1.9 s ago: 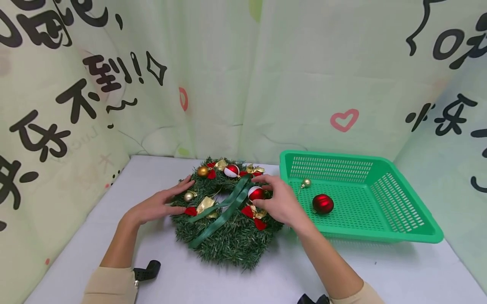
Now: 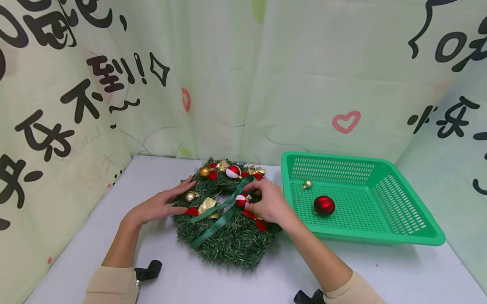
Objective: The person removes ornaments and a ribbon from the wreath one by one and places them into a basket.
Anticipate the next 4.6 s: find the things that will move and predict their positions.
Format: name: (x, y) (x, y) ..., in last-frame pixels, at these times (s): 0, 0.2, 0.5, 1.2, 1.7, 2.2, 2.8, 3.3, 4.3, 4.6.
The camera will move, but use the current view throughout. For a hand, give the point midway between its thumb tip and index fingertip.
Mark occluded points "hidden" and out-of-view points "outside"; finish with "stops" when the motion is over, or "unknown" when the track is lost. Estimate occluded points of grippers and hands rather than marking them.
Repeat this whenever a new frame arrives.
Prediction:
red and white ball ornament: (242, 201) (242, 201) (242, 201) (244, 196) (249, 192) (257, 191) (270, 188) (281, 184) (302, 180) (303, 182)
right hand: (251, 198) (249, 199) (249, 199) (252, 194) (258, 190) (266, 190) (279, 186) (290, 181) (310, 176) (311, 178)

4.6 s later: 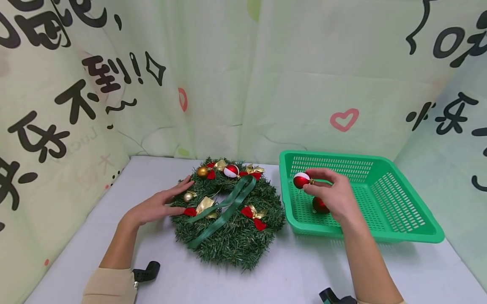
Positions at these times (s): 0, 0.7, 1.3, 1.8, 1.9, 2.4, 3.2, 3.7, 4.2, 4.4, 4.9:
red and white ball ornament: (301, 181) (303, 187) (309, 187) stops
right hand: (310, 177) (313, 182) (313, 183) (311, 182) (310, 182) (302, 177) (261, 183) (244, 184) (229, 184) (224, 184) (213, 187)

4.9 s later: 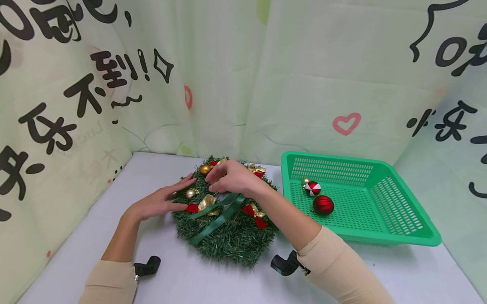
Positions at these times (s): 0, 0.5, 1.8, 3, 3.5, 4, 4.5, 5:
small pale gold ball ornament: (190, 193) (190, 193) (190, 193) (189, 194) (190, 189) (196, 188) (204, 188) (215, 188)
right hand: (216, 185) (211, 185) (198, 192) (197, 193) (199, 190) (205, 188) (212, 188) (224, 188)

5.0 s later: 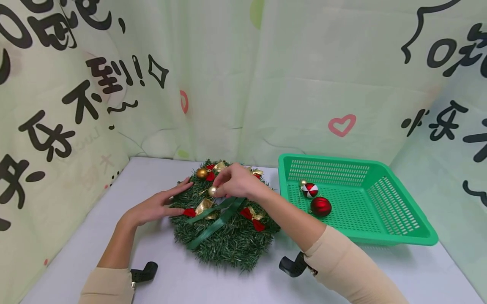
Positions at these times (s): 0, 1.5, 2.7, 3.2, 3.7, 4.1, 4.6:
small pale gold ball ornament: (212, 192) (246, 190) (275, 185) (286, 183) (298, 182) (309, 181) (311, 181)
right hand: (221, 191) (252, 191) (281, 186) (292, 184) (304, 181) (313, 180) (316, 181)

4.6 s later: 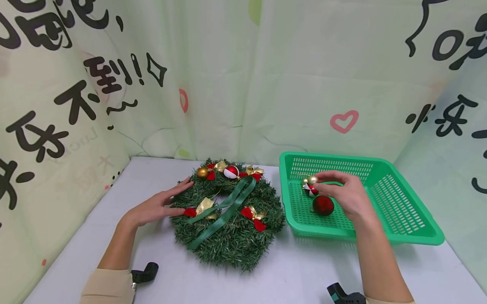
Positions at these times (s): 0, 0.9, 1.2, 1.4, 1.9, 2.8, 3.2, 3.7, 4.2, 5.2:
small pale gold ball ornament: (313, 180) (295, 202) stops
right hand: (318, 179) (318, 183) (318, 184) (318, 184) (317, 184) (310, 182) (307, 181) (298, 179) (288, 177) (264, 162)

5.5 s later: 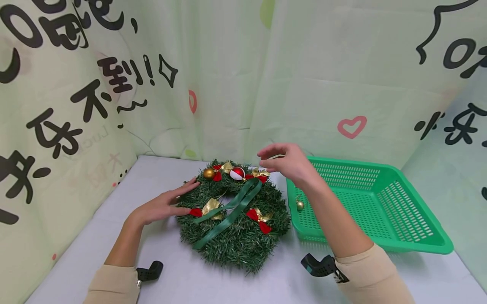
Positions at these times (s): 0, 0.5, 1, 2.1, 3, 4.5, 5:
right hand: (265, 160) (258, 160) (253, 162) (248, 169) (245, 169) (238, 176) (237, 178)

